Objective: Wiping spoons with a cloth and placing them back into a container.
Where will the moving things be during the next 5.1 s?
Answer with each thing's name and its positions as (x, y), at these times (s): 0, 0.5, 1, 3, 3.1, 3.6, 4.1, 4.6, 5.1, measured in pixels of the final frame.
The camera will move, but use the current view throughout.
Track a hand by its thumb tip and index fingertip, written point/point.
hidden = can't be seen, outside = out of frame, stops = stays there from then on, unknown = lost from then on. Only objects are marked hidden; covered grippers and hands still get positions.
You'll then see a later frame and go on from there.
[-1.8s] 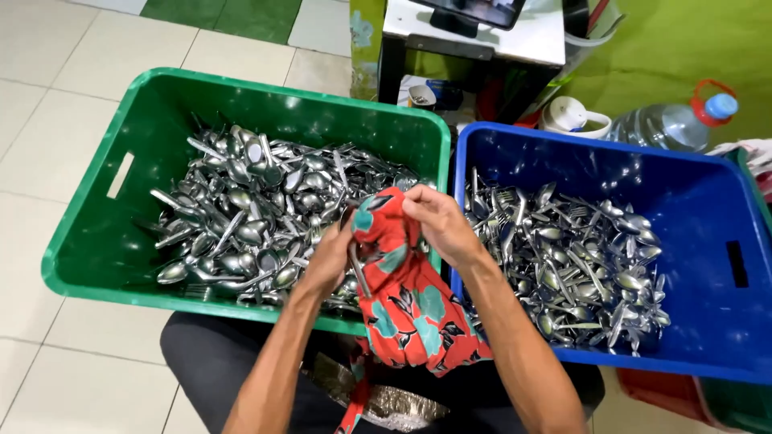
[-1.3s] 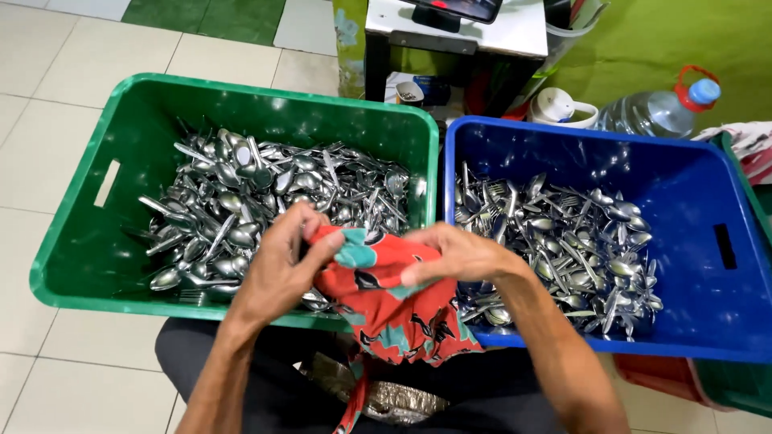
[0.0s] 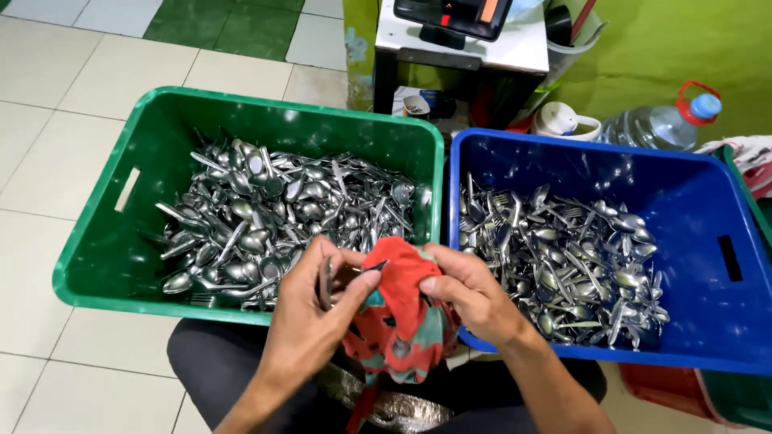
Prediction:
red floral cloth: (399, 310) (445, 287) (394, 315) (395, 312) (396, 314) (395, 318) (396, 316) (400, 308) (396, 313)
steel spoon: (326, 282) (322, 259) (320, 218) hidden hidden hidden hidden hidden hidden
steel spoon: hidden hidden hidden hidden hidden hidden (333, 194) (327, 229) (328, 238)
left hand: (373, 283)/(352, 280) (292, 206)/(351, 207) (294, 196)/(327, 195) (396, 158)/(403, 143) (381, 156)/(385, 144) (332, 196)/(333, 195) (327, 183)/(324, 182) (317, 247)/(329, 251) (323, 249)/(333, 261)
right hand: (430, 284)/(406, 278) (488, 249)/(464, 204) (340, 261)/(320, 256) (346, 279)/(348, 275) (349, 284)/(351, 281) (342, 292)/(346, 281) (342, 287)/(344, 279) (358, 208)/(355, 202) (341, 220)/(340, 206)

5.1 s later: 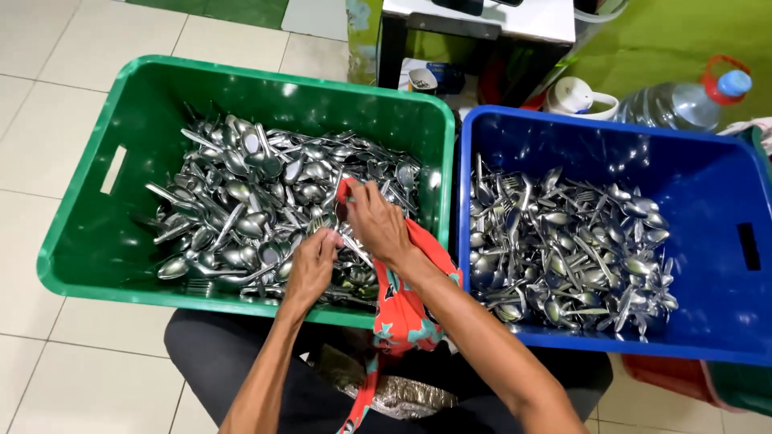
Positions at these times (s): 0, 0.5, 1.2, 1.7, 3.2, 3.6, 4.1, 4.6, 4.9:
steel spoon: (337, 224) (333, 223) (327, 220) (337, 226) (320, 203) (304, 203) (310, 207) (283, 192) (325, 214)
left hand: (332, 236)/(342, 248) (329, 238)/(340, 253) (326, 232)/(337, 246) (341, 239)/(341, 250) (298, 179)/(323, 180) (279, 176)/(298, 180) (292, 181)/(298, 183) (259, 169)/(273, 160) (312, 187)/(331, 184)
right hand: (350, 205)/(350, 190) (348, 216)/(353, 214) (347, 214)/(333, 201) (352, 207)/(349, 207) (332, 235)/(331, 226) (338, 237)/(350, 237) (343, 229)/(344, 220) (337, 245)/(345, 242) (341, 234)/(327, 219)

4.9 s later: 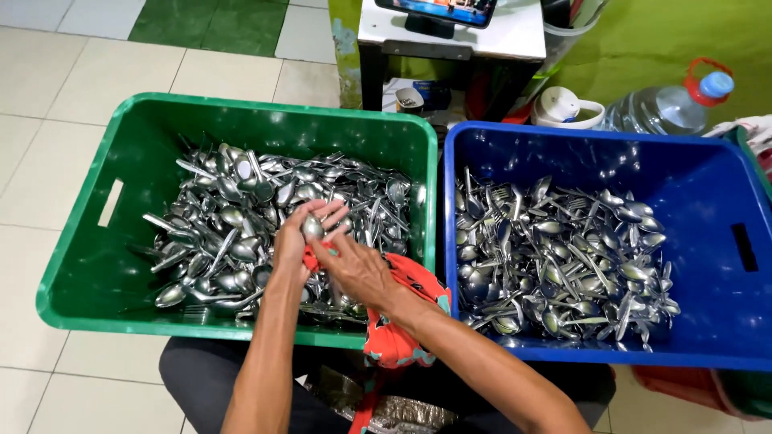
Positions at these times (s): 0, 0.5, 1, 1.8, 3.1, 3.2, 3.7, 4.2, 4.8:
steel spoon: (315, 231) (317, 235) (319, 238) (323, 223) (342, 237) (342, 237) (348, 229) (326, 246) (326, 208)
left hand: (301, 206)/(320, 202) (316, 216)/(349, 230) (302, 212)/(316, 219) (307, 205)/(325, 210) (328, 259)/(345, 257) (325, 261)/(336, 250) (345, 270)/(341, 247) (311, 220)/(335, 216) (269, 167)/(292, 156)
right hand: (329, 250)/(315, 236) (338, 238)/(330, 231) (356, 223)/(351, 220) (333, 252)/(330, 255) (368, 215)/(365, 211) (365, 219)/(364, 218) (342, 229)/(350, 236) (332, 261)/(342, 256) (338, 279)/(340, 270)

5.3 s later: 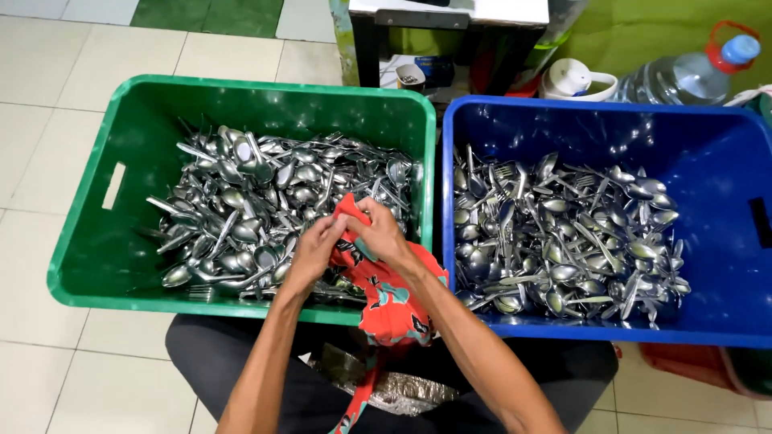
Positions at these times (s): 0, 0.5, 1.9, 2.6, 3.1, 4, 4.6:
steel spoon: hidden hidden (301, 210) (313, 234) (324, 223) (330, 217) (331, 239)
left hand: (338, 223)/(346, 223) (325, 218)/(329, 210) (281, 246)/(298, 250) (311, 251)/(318, 267) (308, 254)/(323, 266) (313, 249)/(320, 261) (327, 258)/(328, 266)
right hand: (341, 217)/(347, 211) (340, 245)/(343, 236) (363, 199)/(366, 196) (336, 211)/(335, 212) (345, 197)/(347, 195) (348, 195)/(340, 190) (343, 216)/(342, 215)

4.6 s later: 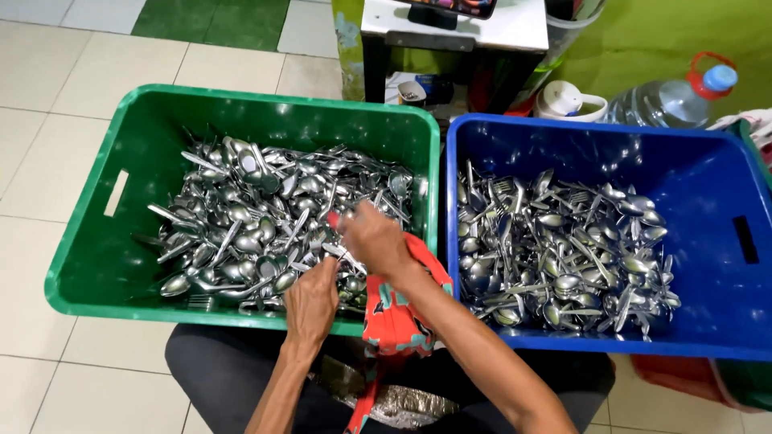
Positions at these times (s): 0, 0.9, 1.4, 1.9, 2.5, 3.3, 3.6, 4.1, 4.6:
red floral cloth: (398, 307) (394, 303) (392, 298) (400, 335) (401, 305) (411, 306) (399, 303) (393, 312) (393, 312)
steel spoon: (338, 250) (290, 218) (323, 265) (316, 254) (312, 222) (315, 204) (336, 227) (343, 234) (317, 250)
left hand: (334, 269)/(333, 276) (308, 248)/(323, 260) (354, 264)/(335, 281) (358, 325)/(333, 337) (355, 272)/(351, 263) (317, 247)/(333, 271) (316, 249)/(333, 270) (335, 252)/(337, 267) (290, 210)/(319, 210)
right hand: (349, 228)/(348, 226) (350, 226)/(352, 227) (385, 241)/(382, 229) (445, 387)/(434, 362) (430, 259)/(405, 243) (410, 260)/(403, 232) (359, 194)/(377, 157) (334, 238)/(346, 242) (351, 228)/(358, 211)

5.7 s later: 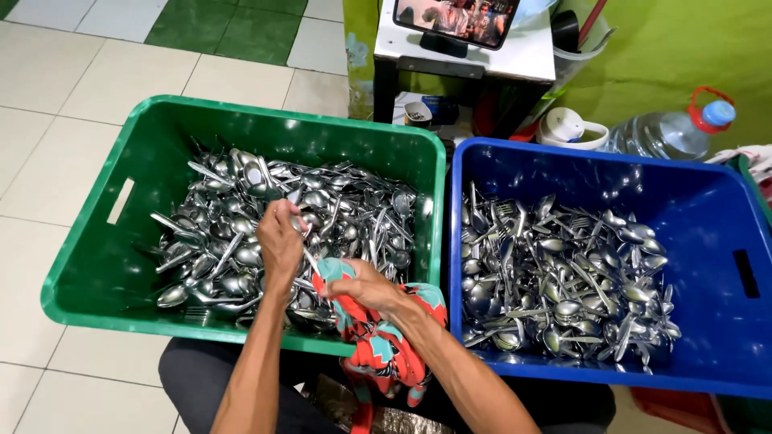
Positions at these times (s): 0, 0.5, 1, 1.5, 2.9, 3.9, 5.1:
steel spoon: (306, 251) (305, 210) (330, 241) hidden (307, 241) (295, 234) hidden
left hand: (283, 201)/(302, 211) (303, 231)/(322, 228) (322, 264)/(327, 261) (344, 264)/(348, 254) (275, 196)/(311, 201) (266, 202)/(294, 224) unknown
right hand: (325, 291)/(324, 277) (354, 239)/(357, 229) (348, 232)/(353, 227) (327, 243)/(339, 233) (328, 287)/(326, 283) (328, 253)/(321, 255) (325, 294)/(335, 291)

